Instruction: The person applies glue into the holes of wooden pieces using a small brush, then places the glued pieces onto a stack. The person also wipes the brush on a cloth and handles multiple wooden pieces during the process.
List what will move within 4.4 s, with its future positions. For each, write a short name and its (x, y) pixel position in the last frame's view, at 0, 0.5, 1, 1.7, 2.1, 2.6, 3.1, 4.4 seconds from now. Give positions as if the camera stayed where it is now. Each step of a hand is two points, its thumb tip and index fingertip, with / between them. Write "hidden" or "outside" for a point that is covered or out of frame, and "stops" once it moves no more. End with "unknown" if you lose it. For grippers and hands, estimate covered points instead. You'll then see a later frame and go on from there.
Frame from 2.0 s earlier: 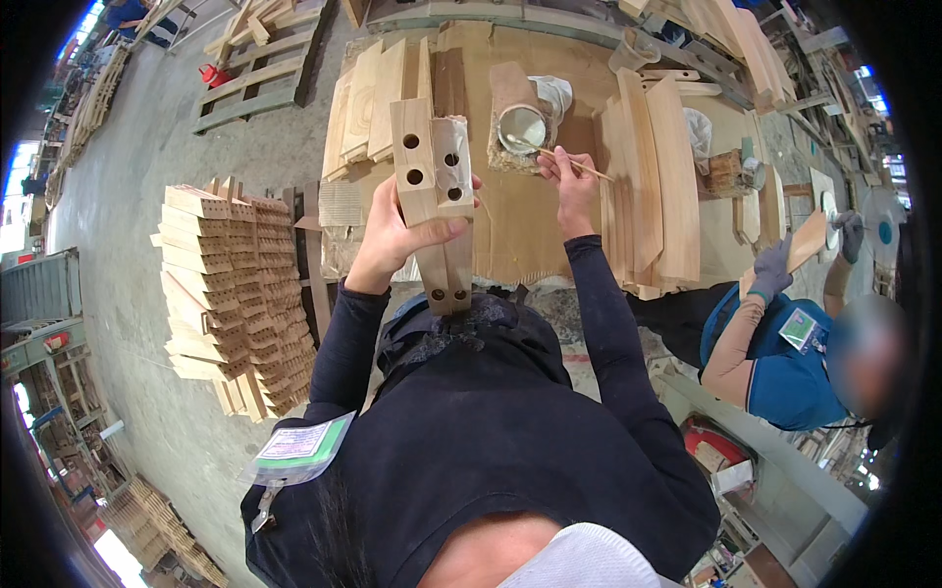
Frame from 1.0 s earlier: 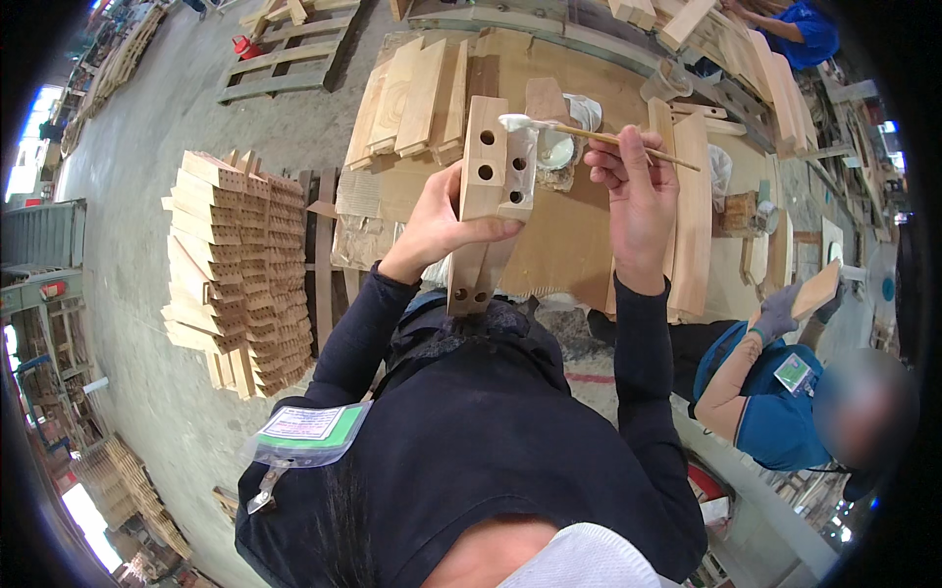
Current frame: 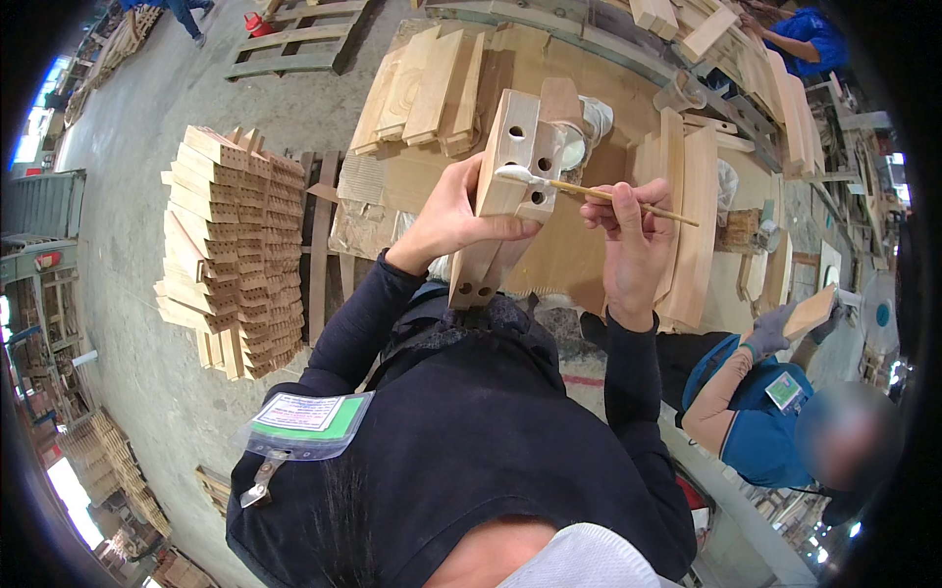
thin glue brush: (601, 196) (607, 145) (662, 145) (647, 146) (662, 129) (658, 95) (678, 124) outside
pair of drilled wooden pieces: (505, 196) (509, 200) (505, 200) (506, 198) (506, 197) (510, 196) (482, 177) outside
right hand: (623, 188)/(626, 199) (637, 142)/(633, 160) (698, 147)/(694, 144) (583, 150)/(607, 146) (592, 130)/(615, 132) (601, 97)/(618, 103) (674, 120)/(676, 104) outside

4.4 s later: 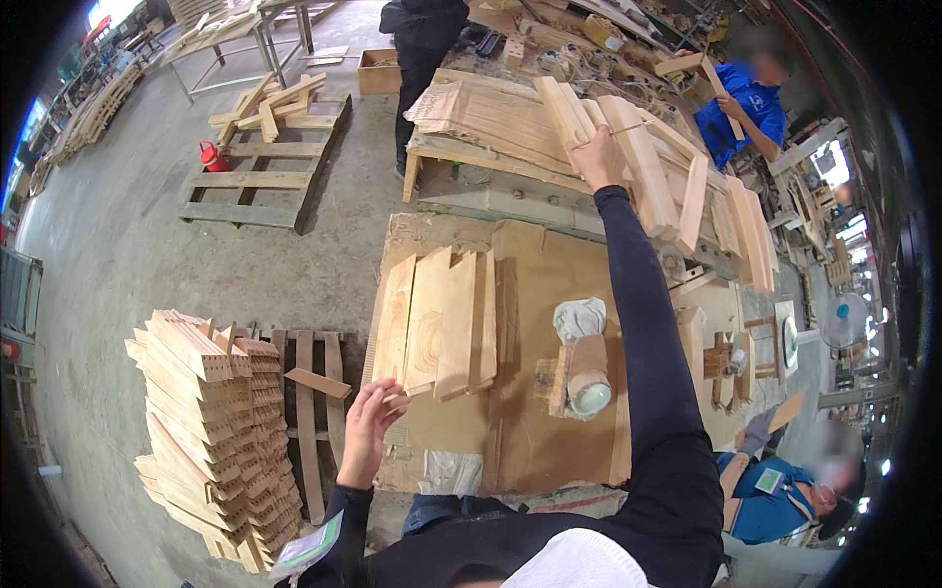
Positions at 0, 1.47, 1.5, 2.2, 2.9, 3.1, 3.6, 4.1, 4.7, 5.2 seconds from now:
thin glue brush: (618, 132) (684, 199) (679, 199) (691, 292) (688, 389) (674, 419) (669, 445) hidden hidden hidden
pair of drilled wooden pieces: (565, 115) (499, 111) stops
pair of drilled wooden pieces: hidden hidden hidden hidden (445, 328) (445, 328) (443, 313) (609, 456) (593, 465) (609, 506)
bundle of long wooden rails: (642, 162) (639, 160) (635, 161) (541, 122) (581, 203) stops
left hand: (378, 392)/(390, 381) (379, 391)/(388, 384) (381, 396)/(389, 388) (373, 411)/(379, 400) (452, 421)/(459, 410) (472, 413)/(476, 405) (459, 349)/(400, 319) (587, 492)/(531, 454) (592, 496)/(583, 464) (587, 504)/(565, 444)
right hand: (571, 143)/(595, 136) (630, 195)/(654, 184) (634, 202)/(656, 191) (526, 149)/(565, 138) (662, 395)/(679, 373) (648, 427)/(665, 405) (636, 445)/(659, 421) (617, 450)/(609, 413) (643, 429)/(616, 398) (612, 477)/(605, 437)

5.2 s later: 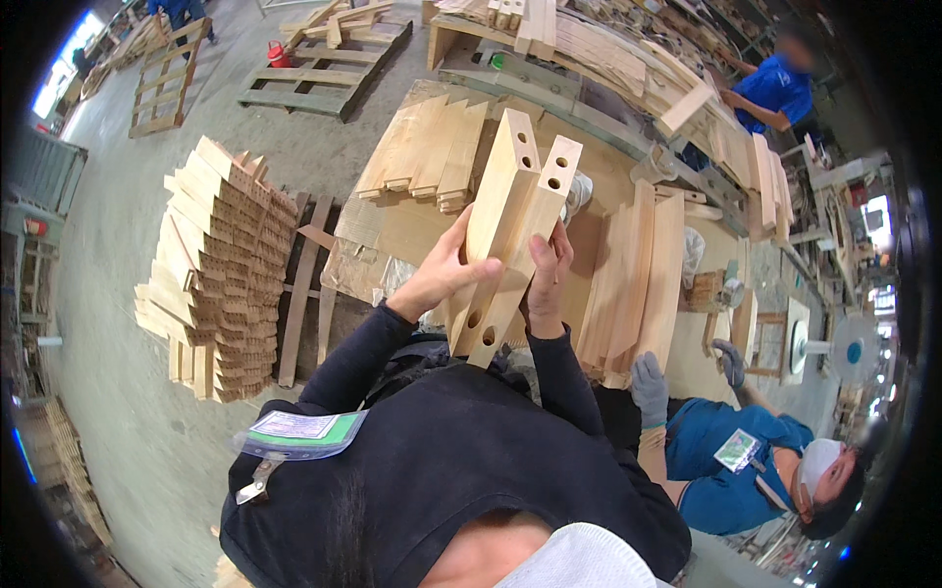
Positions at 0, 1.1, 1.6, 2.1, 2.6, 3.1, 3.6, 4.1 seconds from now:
thin glue brush: hidden (587, 240) (577, 247) (575, 246) (617, 232) (612, 217) (595, 250) (587, 272)
pair of drilled wooden pieces: (511, 235) (491, 237) (478, 239) (474, 241) (487, 246) (497, 248) stops
left hand: (498, 263)/(491, 202) (487, 272)/(490, 243) (476, 269)/(481, 247) (473, 270)/(478, 249) (480, 280)/(488, 254) (491, 289)/(495, 251) stops
right hand: (532, 239)/(532, 204) (575, 231)/(577, 231) (567, 235)/(565, 234) (577, 243)/(575, 242) (627, 233)/(618, 232) (629, 221)/(621, 224) (612, 252)/(612, 253) (611, 268)/(608, 278)

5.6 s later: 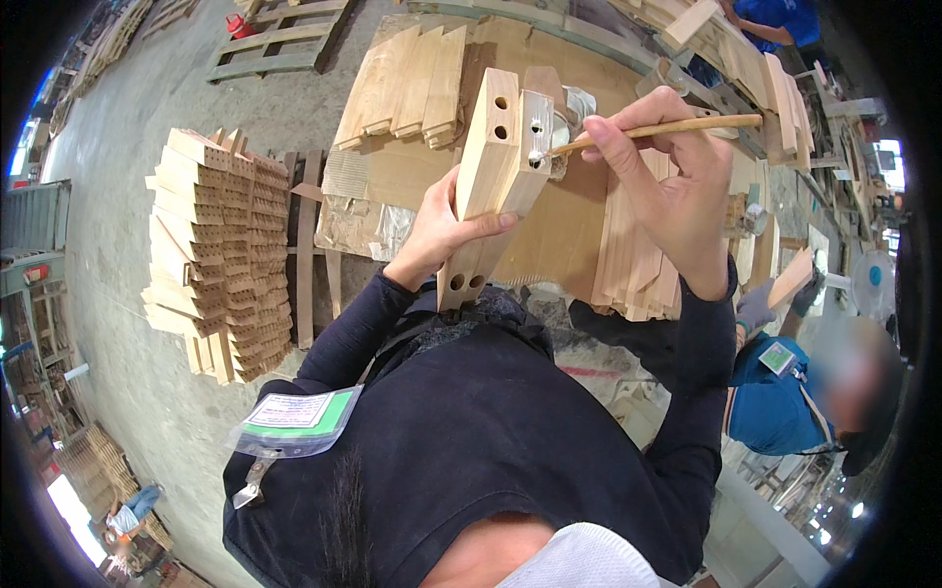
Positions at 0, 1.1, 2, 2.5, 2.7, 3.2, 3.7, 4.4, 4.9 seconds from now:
thin glue brush: (648, 131) (645, 103) (609, 139) (600, 180) (602, 167) (623, 131) (625, 152) (584, 173) (584, 169)
pair of drilled wooden pieces: (497, 184) (496, 178) (481, 182) (477, 183) (479, 183) (482, 188) (447, 172) (421, 187) (421, 190)
left hand: (513, 220)/(497, 175) (513, 216)/(496, 169) (485, 227)/(489, 185) (486, 231)/(485, 177) (486, 231)/(487, 178) (491, 237)/(488, 178) (461, 208)/(472, 159) (440, 211)/(446, 174) (442, 216)/(447, 179)
right hand: (591, 130)/(612, 138) (594, 98)/(607, 105) (642, 143)/(632, 146) (636, 177)/(629, 182) (632, 155)/(628, 167) (645, 132)/(639, 135) (635, 146)/(630, 148) (577, 162)/(578, 168) (590, 166)/(585, 166)

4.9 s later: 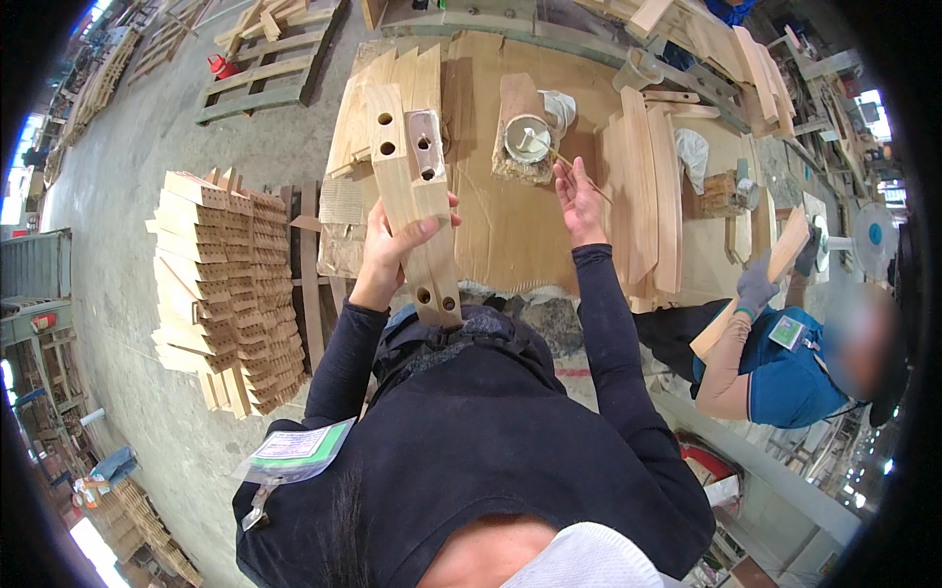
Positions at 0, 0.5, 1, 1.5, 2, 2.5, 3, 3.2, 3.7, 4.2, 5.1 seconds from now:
thin glue brush: (570, 166) (573, 116) (565, 120) (571, 164) (566, 120) (568, 107) (571, 154) (599, 138) (599, 62) (625, 75) (613, 73)
pair of drilled wooden pieces: (414, 200) (465, 194) (472, 194) (474, 194) (476, 193) (476, 193) (477, 190) (476, 186) (488, 179) stops
left hand: (435, 221)/(437, 188) (480, 230)/(467, 178) (492, 244)/(471, 173) unknown
right hand: (575, 163)/(570, 164) (610, 115)/(596, 115) (586, 122)/(588, 119) (603, 156)/(603, 165) (593, 111)/(592, 125) (593, 107)/(589, 108) (598, 147)/(597, 150) (633, 129)/(634, 132) (553, 75)/(568, 82) (588, 65)/(601, 71) (581, 60)/(596, 66)

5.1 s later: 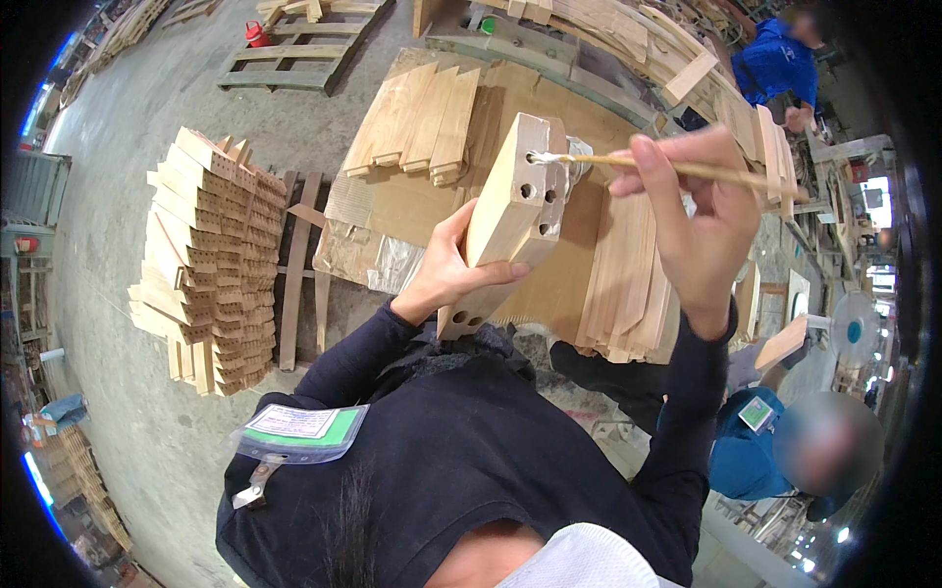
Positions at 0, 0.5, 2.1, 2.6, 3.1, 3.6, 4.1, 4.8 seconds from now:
thin glue brush: (670, 166) (559, 223) (497, 183) (524, 110) (524, 75) (608, 152) (659, 222) (655, 254)
pair of drilled wooden pieces: (508, 220) (493, 211) (416, 94) (461, 35) outside outside outside hidden
left hand: (524, 271)/(510, 203) (518, 262)/(500, 196) (436, 109)/(451, 104) (488, 93)/(471, 70) outside outside (392, 119)/(391, 122) (518, 205)/(518, 206)
right hand: (645, 146)/(656, 155) (560, 245)/(581, 248) (433, 212)/(476, 160) (454, 138)/(501, 90) (463, 96)/(503, 61) (554, 153)/(588, 131) (611, 213)/(645, 198) (601, 260)/(653, 256)

